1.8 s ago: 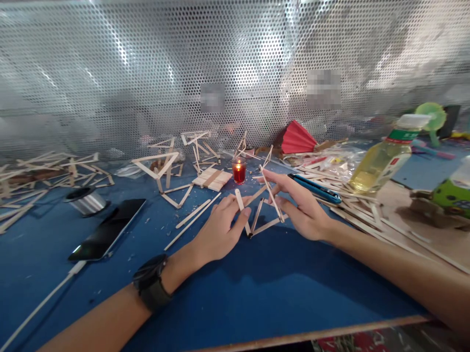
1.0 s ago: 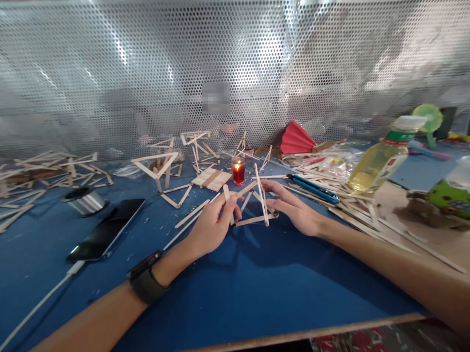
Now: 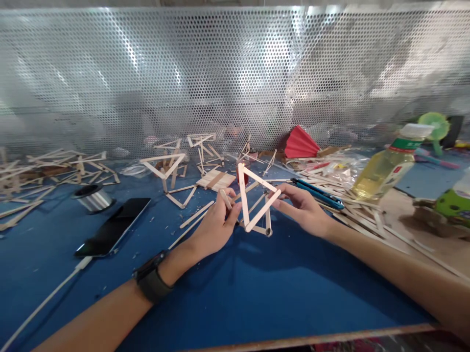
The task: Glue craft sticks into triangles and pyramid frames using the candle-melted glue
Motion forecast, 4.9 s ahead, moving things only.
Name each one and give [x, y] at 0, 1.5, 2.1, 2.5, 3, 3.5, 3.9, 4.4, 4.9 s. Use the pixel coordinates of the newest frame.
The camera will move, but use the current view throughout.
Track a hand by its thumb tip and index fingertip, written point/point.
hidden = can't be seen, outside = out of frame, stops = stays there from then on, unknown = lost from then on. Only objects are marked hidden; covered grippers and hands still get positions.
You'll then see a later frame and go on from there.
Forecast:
craft stick frame with two linked triangles: [253, 200] [247, 210] [257, 191] [256, 194] [257, 192] [254, 193] [260, 200] [262, 210] [256, 209]
left hand: [240, 204]/[237, 199] [245, 203]/[243, 207] [234, 189]/[238, 207] [232, 191]/[240, 191] [230, 192]/[233, 190] [235, 195]/[233, 189] [237, 201]/[239, 184] [243, 211]/[249, 187] [233, 201]/[234, 194]
right hand: [272, 201]/[269, 202] [274, 223]/[257, 218] [278, 203]/[269, 195] [279, 201]/[273, 203] [279, 202]/[277, 201] [275, 209]/[266, 200] [272, 210]/[258, 195] [267, 206]/[270, 210] [272, 199]/[278, 190]

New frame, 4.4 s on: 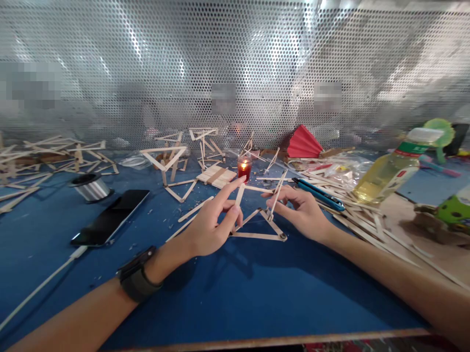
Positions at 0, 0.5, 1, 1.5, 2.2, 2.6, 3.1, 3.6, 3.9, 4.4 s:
craft stick frame with two linked triangles: [263, 207] [257, 206] [262, 205] [258, 198] [257, 198] [257, 198] [258, 198] [260, 198] stops
left hand: [244, 207]/[250, 184] [234, 197]/[235, 190] [250, 210]/[248, 195] [245, 208]/[249, 188] [239, 196]/[242, 185] [237, 193]/[241, 184] [242, 196]/[248, 201] [239, 200]/[253, 201] [252, 216]/[256, 194] [245, 215]/[251, 200]
right hand: [268, 203]/[270, 208] [274, 197]/[280, 188] [277, 191]/[275, 187] [277, 198]/[269, 178] [272, 195]/[267, 187] [273, 192]/[267, 186] [276, 194]/[269, 183] [276, 188]/[270, 180] stops

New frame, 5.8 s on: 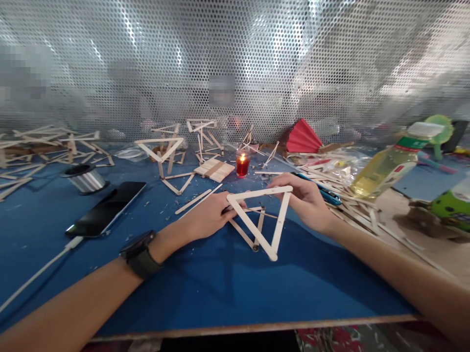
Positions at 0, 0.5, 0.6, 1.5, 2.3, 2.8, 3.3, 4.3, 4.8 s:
craft stick frame with two linked triangles: [260, 218] [258, 217] [259, 218] [261, 202] [267, 193] [267, 193] [268, 195] [267, 200] [244, 181]
left hand: [240, 209]/[243, 212] [241, 208]/[247, 213] [242, 207]/[245, 213] [248, 217]/[245, 210] [254, 222]/[252, 221] [242, 215]/[252, 220] [249, 225]/[257, 220] [243, 211]/[241, 214] [233, 201]/[220, 214]
right hand: [273, 192]/[271, 189] [272, 218]/[261, 204] [268, 224]/[260, 208] [268, 195]/[263, 197] [276, 188]/[269, 192] [282, 182]/[275, 186] [282, 184]/[274, 191] [284, 199]/[295, 210] [274, 212]/[276, 214]

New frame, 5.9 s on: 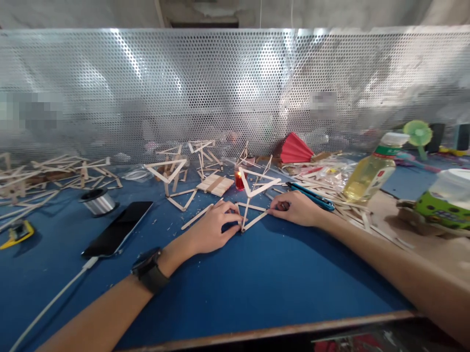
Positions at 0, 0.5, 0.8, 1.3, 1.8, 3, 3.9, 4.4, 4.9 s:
left hand: [241, 226]/[246, 227] [229, 209]/[231, 206] [232, 211]/[234, 209] [233, 211]/[233, 197] [225, 193]/[235, 173] [225, 196]/[235, 175] [227, 197]/[235, 176] [228, 196]/[231, 167] [229, 197]/[234, 176]

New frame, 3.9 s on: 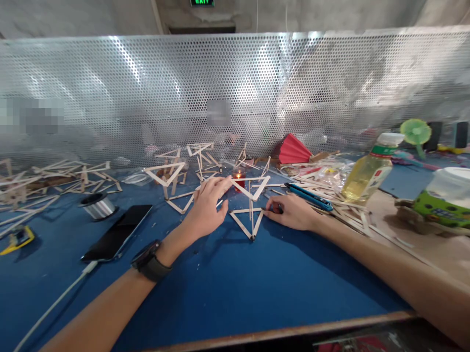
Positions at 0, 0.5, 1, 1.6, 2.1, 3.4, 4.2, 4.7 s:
craft stick frame with two linked triangles: [250, 205] [250, 203] [250, 204] [252, 202] [251, 197] stops
left hand: [225, 199]/[233, 178] [226, 198]/[228, 169] [227, 200]/[231, 179] [256, 236]/[252, 234] [234, 226]/[234, 227] [236, 216]/[236, 220] [234, 207]/[234, 211] [231, 203]/[230, 206]
right hand: [265, 213]/[269, 212] [265, 212]/[268, 212] [265, 212]/[268, 212] [266, 208]/[262, 206] [271, 214]/[268, 214] [267, 203]/[263, 191] [275, 200]/[269, 194] [269, 195]/[266, 200]

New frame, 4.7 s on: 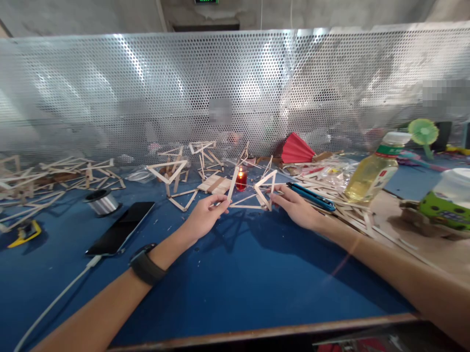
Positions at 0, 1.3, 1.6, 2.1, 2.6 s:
craft stick frame with two linked triangles: [253, 192] [231, 176] [233, 175] [229, 174] [234, 173]
left hand: [232, 201]/[231, 204] [222, 194]/[224, 197] [218, 193]/[219, 196] stops

